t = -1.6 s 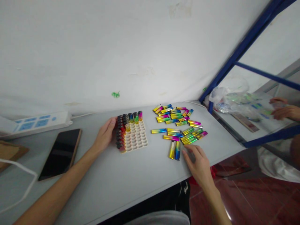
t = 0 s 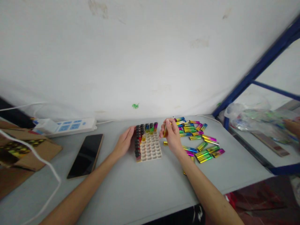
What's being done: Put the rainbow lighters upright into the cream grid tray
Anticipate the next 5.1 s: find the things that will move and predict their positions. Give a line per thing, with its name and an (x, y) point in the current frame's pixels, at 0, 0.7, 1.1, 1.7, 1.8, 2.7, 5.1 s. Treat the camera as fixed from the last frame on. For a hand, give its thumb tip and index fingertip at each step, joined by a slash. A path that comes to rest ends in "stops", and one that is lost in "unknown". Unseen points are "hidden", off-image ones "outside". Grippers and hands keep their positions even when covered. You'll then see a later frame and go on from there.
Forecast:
rainbow lighter: (165, 130) (160, 131) (161, 134) (152, 140) (148, 139) (147, 139) (144, 138)
right hand: (167, 120)/(165, 123) (157, 129)/(160, 140) (158, 132)/(163, 143) (150, 135)/(152, 140) (148, 137)/(151, 142) (147, 146)/(149, 142) (190, 163)/(189, 158)

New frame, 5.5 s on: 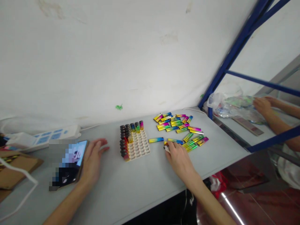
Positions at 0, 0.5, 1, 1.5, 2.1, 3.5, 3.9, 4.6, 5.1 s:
rainbow lighter: (166, 148) (149, 129) (151, 125) (142, 132) (131, 141) (129, 143) stops
left hand: (102, 142)/(104, 142) (113, 126)/(118, 129) (114, 127)/(118, 131) (115, 127)/(120, 131) (119, 127)/(124, 135) (121, 127)/(127, 131) (125, 130)/(129, 130) stops
right hand: (168, 151)/(166, 145) (147, 128)/(148, 130) (146, 124)/(153, 133) unknown

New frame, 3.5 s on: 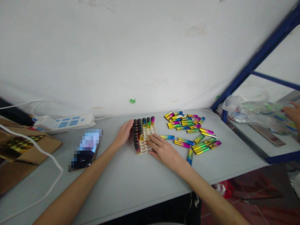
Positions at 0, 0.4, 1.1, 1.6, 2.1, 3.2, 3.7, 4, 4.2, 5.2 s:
rainbow lighter: (209, 134) (209, 134) (209, 134) (209, 134) (206, 132) (194, 114) (161, 128) (158, 126) (158, 127) (145, 137)
right hand: (148, 153)/(146, 142) (148, 153)/(146, 142) (162, 153)/(158, 144) (221, 140)/(220, 136) (208, 134)/(209, 133) (199, 117)/(200, 108) (161, 123)/(160, 124) (154, 125)/(155, 129) (154, 126)/(161, 137) (145, 135)/(149, 139)

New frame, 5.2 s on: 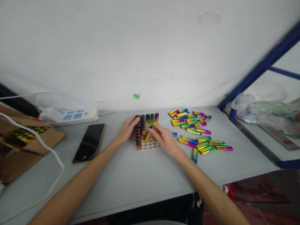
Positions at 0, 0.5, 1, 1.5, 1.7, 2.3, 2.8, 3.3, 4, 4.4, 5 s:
rainbow lighter: hidden hidden (183, 115) (181, 115) (181, 115) (172, 116) (161, 126) (159, 127) (145, 137) stops
right hand: (149, 131)/(152, 136) (142, 136)/(145, 136) (148, 137)/(149, 135) (185, 115)/(181, 115) (183, 116)/(182, 116) (173, 110)/(168, 114) (156, 125)/(163, 136) (155, 127)/(158, 133) (146, 139)/(149, 140) (143, 140)/(148, 140) (171, 109)/(171, 107)

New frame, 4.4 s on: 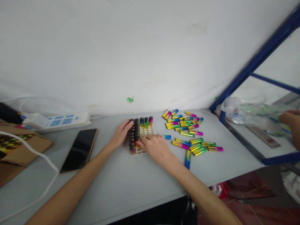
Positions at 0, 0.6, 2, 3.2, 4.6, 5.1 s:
rainbow lighter: (165, 114) (166, 115) (157, 128) (143, 143) (139, 146) (139, 146)
right hand: (137, 144)/(142, 143) (165, 112)/(165, 110) (156, 123)/(154, 125) (145, 140)/(150, 144) (164, 144)/(164, 146) (211, 138)/(211, 136)

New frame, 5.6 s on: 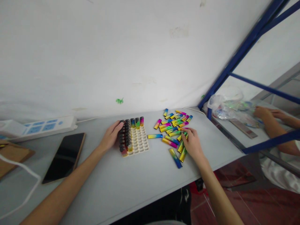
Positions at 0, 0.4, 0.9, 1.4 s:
blue and gold rainbow lighter: (175, 158) (175, 158) (164, 154) (164, 154)
bunch of rainbow lighters: (183, 147) (183, 146) (178, 141) (178, 147)
right hand: (183, 133)/(182, 129) (179, 143)/(182, 134) (165, 141)/(170, 133) (173, 128)/(173, 128)

